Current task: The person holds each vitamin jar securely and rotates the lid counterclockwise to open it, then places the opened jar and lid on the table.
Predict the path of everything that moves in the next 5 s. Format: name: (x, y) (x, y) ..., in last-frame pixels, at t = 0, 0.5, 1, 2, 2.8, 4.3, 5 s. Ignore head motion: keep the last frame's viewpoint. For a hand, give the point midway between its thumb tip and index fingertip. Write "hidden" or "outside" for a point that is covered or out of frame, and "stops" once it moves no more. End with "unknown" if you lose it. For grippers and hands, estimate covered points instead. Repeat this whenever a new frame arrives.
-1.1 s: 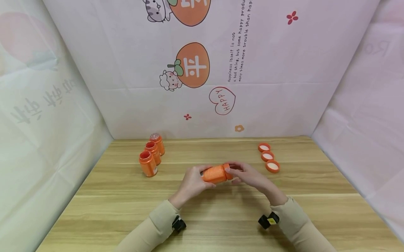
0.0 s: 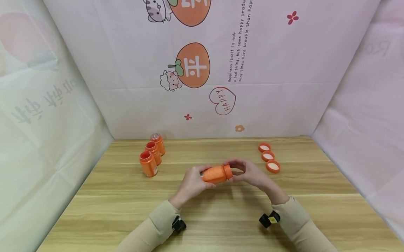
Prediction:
right hand: (231, 172) (230, 166) (231, 158) (230, 164) (230, 169) (230, 164) (230, 165)

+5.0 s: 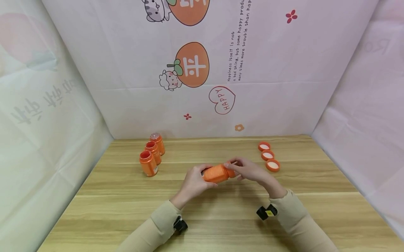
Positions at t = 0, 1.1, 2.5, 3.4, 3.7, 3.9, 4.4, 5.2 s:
orange vitamin jar: (215, 174) (214, 174) (211, 170) (200, 168) (194, 167) (191, 166) (183, 166) (172, 167)
orange jar lid: (229, 170) (229, 169) (231, 167) (240, 167) (243, 167) (244, 167) (249, 168) (257, 170)
left hand: (221, 176) (220, 176) (216, 174) (205, 172) (199, 170) (195, 170) (188, 169) (178, 170)
right hand: (230, 165) (229, 169) (233, 167) (243, 167) (245, 167) (247, 166) (251, 167) (259, 169)

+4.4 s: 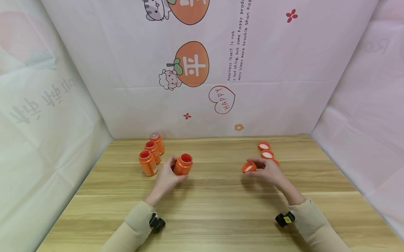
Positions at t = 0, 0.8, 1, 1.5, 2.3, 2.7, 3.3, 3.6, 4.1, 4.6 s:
orange vitamin jar: (183, 166) (172, 167) (169, 168) (163, 170) (156, 173) (151, 175) (147, 175) (145, 175) stops
orange jar lid: (249, 167) (257, 170) (259, 171) (264, 174) (272, 175) (274, 175) (275, 175) stops
left hand: (188, 169) (177, 169) (174, 170) (169, 172) (161, 175) (156, 176) (151, 176) (148, 176) stops
right hand: (251, 167) (259, 169) (261, 170) (265, 173) (275, 175) (277, 177) (279, 177) stops

